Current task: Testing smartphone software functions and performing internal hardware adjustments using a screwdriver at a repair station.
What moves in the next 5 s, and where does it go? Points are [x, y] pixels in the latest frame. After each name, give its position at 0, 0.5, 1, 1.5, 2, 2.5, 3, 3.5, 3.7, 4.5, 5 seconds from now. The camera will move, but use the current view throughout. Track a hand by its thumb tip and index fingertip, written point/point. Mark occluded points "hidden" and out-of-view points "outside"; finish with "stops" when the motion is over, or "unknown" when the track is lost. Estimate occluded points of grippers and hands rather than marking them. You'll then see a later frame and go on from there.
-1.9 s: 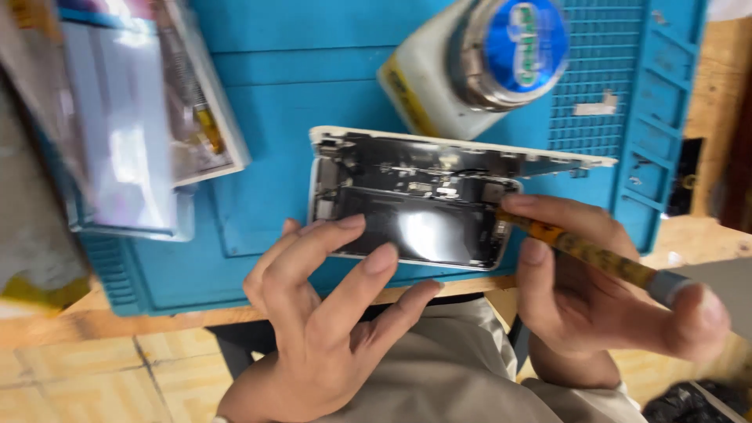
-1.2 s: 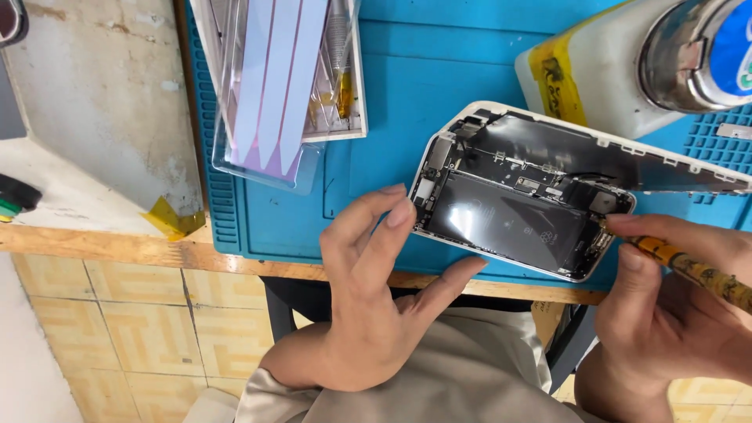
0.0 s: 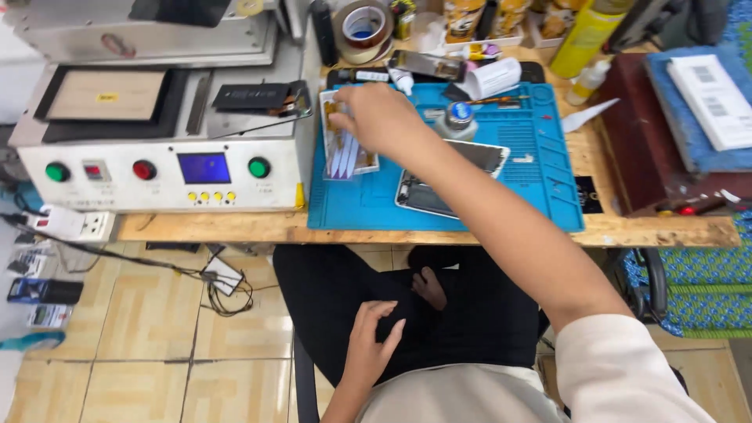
white smartphone: [441, 188] [441, 188] [441, 188] [439, 199] [426, 220] [424, 222] [433, 214] [420, 196] [428, 197] [433, 199] [435, 203]
right hand: [336, 117]/[339, 98] [543, 103]/[532, 106] [523, 133]/[498, 136] [508, 172]/[488, 153] [482, 221]/[475, 181] [472, 231]/[474, 174] [496, 213]/[497, 159] [451, 209]/[487, 167] [430, 225]/[471, 188] [418, 249]/[463, 210] [415, 252]/[462, 216]

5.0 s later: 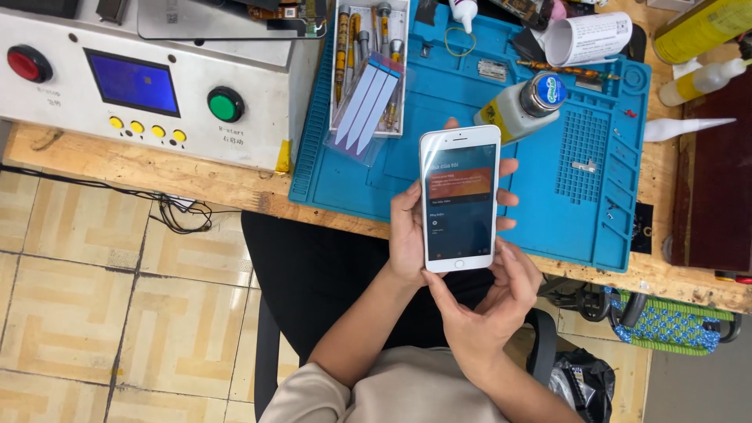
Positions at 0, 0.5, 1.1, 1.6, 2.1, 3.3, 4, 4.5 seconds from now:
white smartphone: [459, 199] [465, 202] [463, 203] [450, 209] [454, 210] [439, 215] [447, 215] [463, 212]
left hand: [422, 177]/[457, 123] [424, 182]/[462, 131] [425, 182]/[462, 128] [408, 181]/[452, 138] [412, 183]/[453, 139] [390, 184]/[432, 156] [400, 182]/[439, 146] [418, 183]/[451, 151]
right hand: [427, 274]/[509, 253] [430, 275]/[510, 260] [428, 278]/[513, 255] [419, 284]/[504, 265] [423, 283]/[507, 267] [420, 283]/[493, 259] [423, 279]/[489, 259] [436, 275]/[518, 250]

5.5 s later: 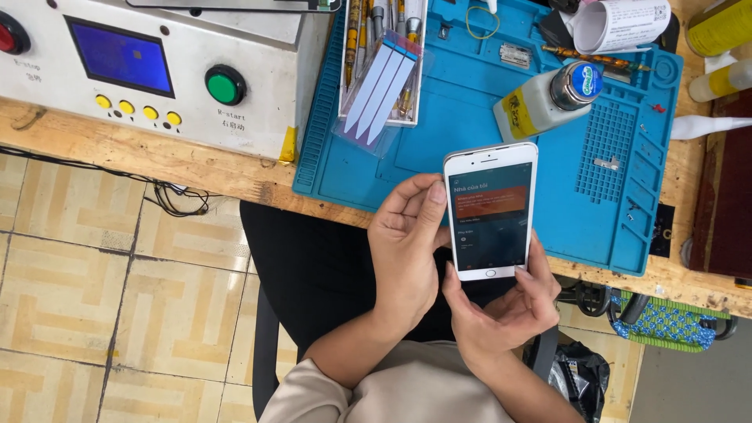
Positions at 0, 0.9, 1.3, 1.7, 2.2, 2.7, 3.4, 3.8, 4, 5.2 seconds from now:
white smartphone: [491, 211] [490, 214] [493, 210] [491, 210] [490, 210] [496, 196] [472, 194] [472, 197] [471, 196] [474, 201]
left hand: [439, 191]/[442, 182] [432, 183]/[447, 178] [440, 191]/[437, 180] [439, 191]/[441, 182] [439, 189]/[443, 179] [447, 180]/[462, 138] [428, 174]/[458, 118] [428, 177]/[457, 121] [427, 177]/[457, 120] [435, 179]/[466, 123]
right hand: [449, 265]/[520, 277] [453, 271]/[528, 279] [453, 269]/[528, 279] [453, 269]/[531, 279] [452, 266]/[523, 279] [457, 264]/[539, 257] [477, 266]/[524, 224] [479, 269]/[522, 222] [478, 271]/[522, 222] [466, 313]/[477, 228]

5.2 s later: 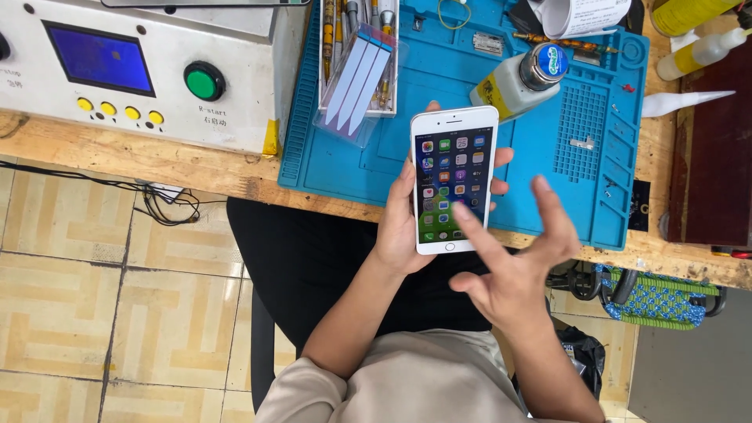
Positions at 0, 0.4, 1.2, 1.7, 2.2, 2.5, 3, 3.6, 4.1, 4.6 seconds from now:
white smartphone: [452, 180] [454, 181] [454, 180] [452, 181] [449, 184] [450, 191] [501, 183] [514, 203] [505, 194] [505, 196]
left hand: [413, 159]/[441, 106] [414, 161]/[443, 107] [411, 160]/[444, 111] [410, 159]/[443, 110] [411, 161]/[438, 109] [413, 166]/[449, 126] [469, 153]/[512, 111] [488, 171]/[545, 149] [479, 159]/[544, 148] [478, 158]/[546, 156]
right hand: [450, 287]/[457, 207] [527, 284]/[514, 204] [479, 280]/[463, 195] [477, 285]/[463, 199] [512, 270]/[513, 182] [572, 245]/[583, 183] [556, 281]/[566, 210] [526, 325]/[526, 251] [612, 319]/[596, 248] [534, 314]/[529, 242]

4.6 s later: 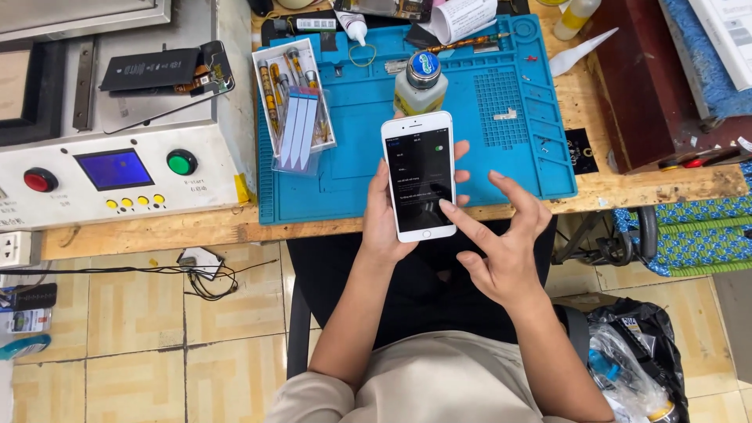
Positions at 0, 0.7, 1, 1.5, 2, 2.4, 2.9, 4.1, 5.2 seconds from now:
left hand: [387, 154]/[439, 135] [388, 163]/[406, 122] [390, 163]/[416, 123] [388, 161]/[435, 129] [388, 166]/[439, 141] [389, 164]/[439, 141] [388, 164]/[437, 141] [385, 161]/[434, 137] [386, 162]/[423, 139]
right hand: [460, 261]/[446, 205] [438, 236]/[429, 179] [505, 217]/[498, 161] [531, 154]/[512, 127] [523, 168]/[505, 168] [548, 155]/[505, 194] [522, 166]/[514, 212] [437, 257]/[425, 218] [450, 268]/[441, 214]

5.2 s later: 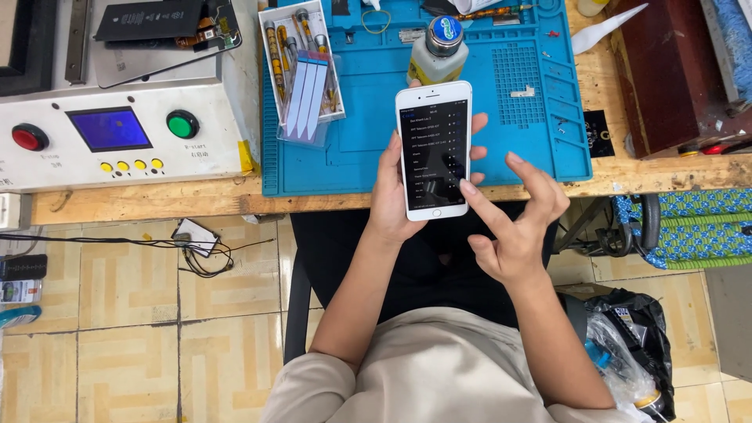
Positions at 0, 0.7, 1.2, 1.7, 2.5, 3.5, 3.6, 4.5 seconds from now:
right hand: [465, 243]/[458, 188] [484, 242]/[475, 192] [438, 255]/[432, 214] [453, 249]/[452, 201] [469, 239]/[466, 183] [443, 244]/[436, 191] [442, 241]/[433, 189] [471, 253]/[465, 184]

